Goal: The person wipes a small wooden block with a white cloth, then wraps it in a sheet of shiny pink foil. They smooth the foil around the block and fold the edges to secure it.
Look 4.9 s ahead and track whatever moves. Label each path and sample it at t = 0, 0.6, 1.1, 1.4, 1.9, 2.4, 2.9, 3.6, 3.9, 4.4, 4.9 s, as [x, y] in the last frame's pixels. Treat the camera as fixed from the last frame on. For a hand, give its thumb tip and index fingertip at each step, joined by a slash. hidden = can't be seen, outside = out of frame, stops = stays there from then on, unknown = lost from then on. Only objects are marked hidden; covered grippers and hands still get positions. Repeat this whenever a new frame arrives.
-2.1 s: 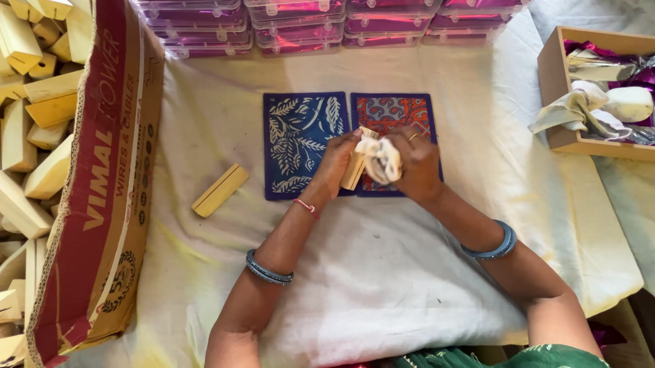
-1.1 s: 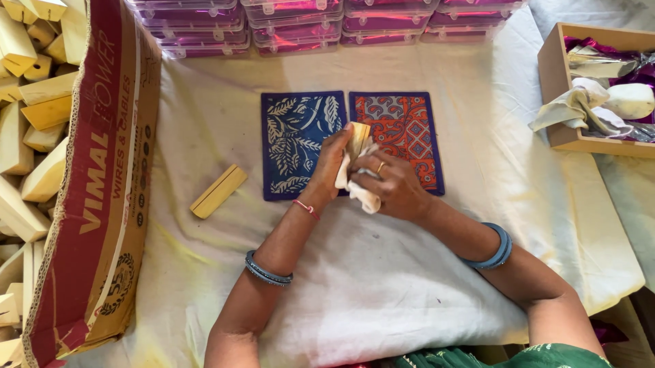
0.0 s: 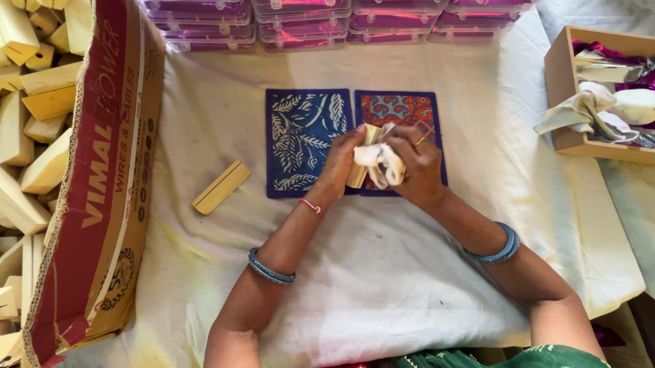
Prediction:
small slotted wooden block: [362, 155] [358, 156] [357, 144] [363, 156] [357, 156] [360, 154] [364, 160] [360, 149] [356, 148] [351, 144] [361, 152]
white wiping cloth: [382, 164] [373, 164] [364, 175] [382, 157] [369, 169] [394, 143] [393, 140] [377, 168] [373, 167] [366, 181] [378, 171]
left hand: [362, 127]/[380, 132] [358, 128]/[373, 133] [348, 123]/[368, 129] [355, 122]/[379, 125] [345, 120]/[379, 121] [349, 117]/[377, 122] [370, 132]/[381, 131] [352, 122]/[373, 123] [350, 121]/[368, 123] [345, 120]/[360, 110] [359, 125]/[375, 121]
right hand: [375, 161]/[384, 139] [370, 169]/[368, 141] [359, 185]/[359, 164] [374, 156]/[383, 128] [360, 171]/[361, 145] [398, 143]/[398, 128] [384, 143]/[397, 121] [369, 170]/[378, 167] [362, 173]/[365, 149] [362, 192]/[358, 178] [373, 173]/[370, 155]

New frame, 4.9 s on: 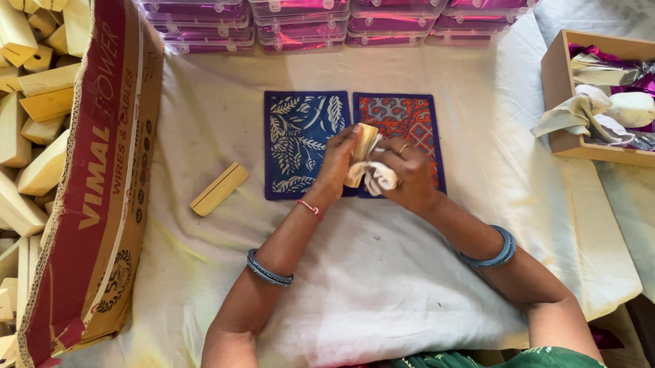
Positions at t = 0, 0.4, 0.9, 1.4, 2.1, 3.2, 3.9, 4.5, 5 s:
small slotted wooden block: [360, 153] [356, 148] [369, 169] [356, 149] [366, 171] [343, 146] [346, 147] [374, 140] [377, 140]
white wiping cloth: [377, 173] [366, 184] [396, 149] [363, 184] [396, 152] [362, 178] [386, 165] [407, 137] [407, 141]
left hand: [358, 127]/[374, 123] [350, 124]/[367, 121] [379, 138]/[382, 144] [348, 123]/[359, 120] [381, 143]/[389, 140] [336, 122]/[340, 124] [340, 124]/[343, 116] [364, 132]/[366, 138] [374, 141]/[377, 146]
right hand: [372, 175]/[369, 156] [362, 195]/[358, 178] [390, 143]/[395, 129] [360, 191]/[359, 177] [390, 150]/[390, 139] [349, 185]/[358, 157] [368, 168]/[373, 152] [407, 126]/[404, 126] [411, 123]/[400, 120]

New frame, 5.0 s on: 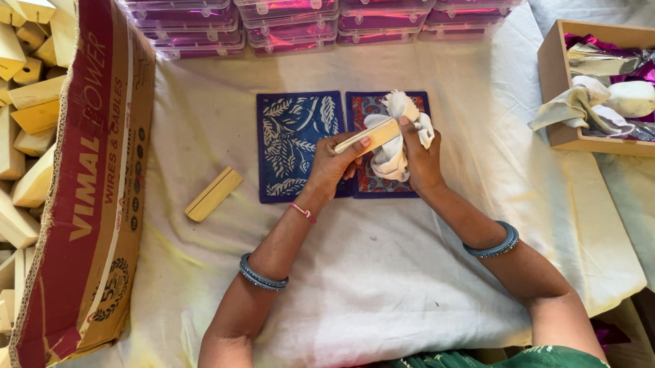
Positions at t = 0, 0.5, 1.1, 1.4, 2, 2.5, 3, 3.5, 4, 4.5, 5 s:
small slotted wooden block: [370, 137] [354, 120] [374, 125] [376, 137] [365, 132] [365, 131] [366, 134] [353, 130] [365, 159] [378, 141] [339, 152]
white wiping cloth: [401, 137] [379, 157] [368, 174] [403, 137] [395, 146] [367, 164] [364, 176] [367, 164] [385, 138] [411, 134] [353, 185]
left hand: [368, 138]/[371, 143] [353, 128]/[352, 113] [350, 128]/[365, 116] [356, 132]/[373, 144] [350, 128]/[365, 144] [351, 132]/[364, 151] [362, 135]/[373, 146] [344, 129]/[361, 137] [364, 139]/[377, 152] [365, 135]/[369, 138] [334, 125]/[331, 110]
right hand: [405, 119]/[394, 117] [369, 153]/[377, 144] [363, 176]/[364, 159] [397, 128]/[403, 121] [388, 142]/[394, 129] [367, 172]/[366, 156] [358, 186]/[355, 173] [361, 187]/[353, 174] [375, 142]/[382, 116] [406, 123]/[411, 114] [352, 195]/[346, 182]

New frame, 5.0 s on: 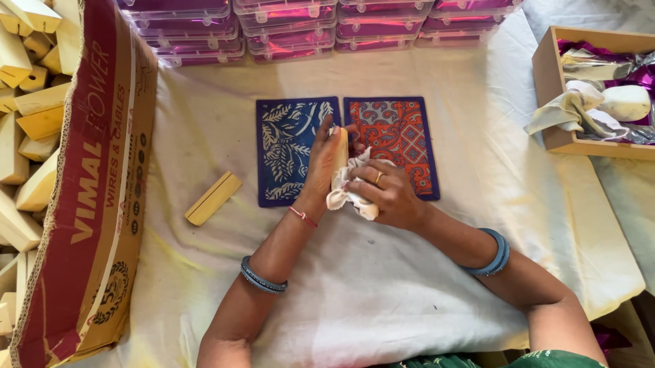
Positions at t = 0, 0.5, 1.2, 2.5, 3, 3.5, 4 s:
small slotted wooden block: [340, 155] [348, 169] [381, 174] [302, 153] [267, 147] [328, 143] [331, 138]
white wiping cloth: [354, 188] [359, 172] [401, 149] [397, 147] [392, 149] stops
left hand: [334, 129]/[332, 114] [341, 131]/[360, 116] [401, 179]/[397, 150] [311, 166]/[302, 147] [280, 144]/[268, 117] [332, 145]/[336, 117] [335, 145]/[340, 118]
right hand: [354, 198]/[347, 184] [358, 178]/[357, 153] [392, 133]/[395, 135] [391, 126]/[398, 136] [383, 133]/[389, 133] [378, 136]/[384, 133] [379, 137]/[388, 134]

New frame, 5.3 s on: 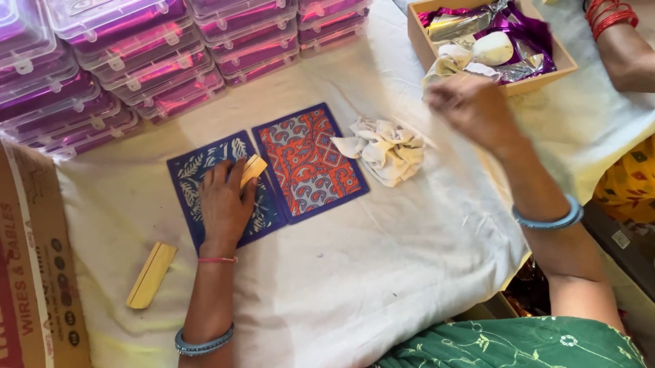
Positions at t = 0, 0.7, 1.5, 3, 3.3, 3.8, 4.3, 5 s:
small slotted wooden block: [247, 174] [247, 177] [248, 175] [249, 173] [247, 172] [240, 186] stops
pink and silver foil sheet: [501, 43] [501, 43] [509, 38] [394, 65] [311, 194] [301, 223] [303, 190] [278, 179]
left hand: [253, 179]/[242, 159] [254, 180]/[242, 160] [256, 180]/[244, 161] [256, 179]/[244, 162] [251, 176]/[241, 162] [295, 180]/[286, 192] [338, 220]/[303, 165] [291, 178]/[290, 165]
right hand: [428, 100]/[431, 89] [443, 35]/[465, 18] [481, 33]/[485, 27] [425, 8]/[430, 9] [320, 118]/[317, 116] [314, 148]/[310, 146] [327, 138]/[324, 135] [323, 140]/[311, 139]

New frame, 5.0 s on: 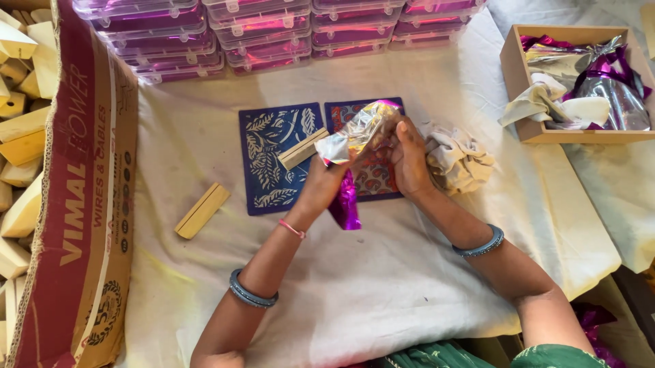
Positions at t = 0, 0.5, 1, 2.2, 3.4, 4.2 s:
small slotted wooden block: [304, 149] [304, 149] [304, 149] [304, 149] [304, 149] [290, 138]
pink and silver foil sheet: [355, 148] [348, 137] [349, 153] [328, 204] [336, 179] [340, 186]
left hand: [355, 154]/[356, 142] [339, 141]/[347, 130] [321, 133]/[330, 131] [345, 201]/[355, 181] [367, 193]/[362, 160] [373, 199]/[359, 162]
right hand: [400, 125]/[386, 122] [378, 142]/[370, 135] [390, 139]/[391, 132] [355, 168]/[350, 171] [362, 127]/[367, 117] [294, 146]/[288, 128]

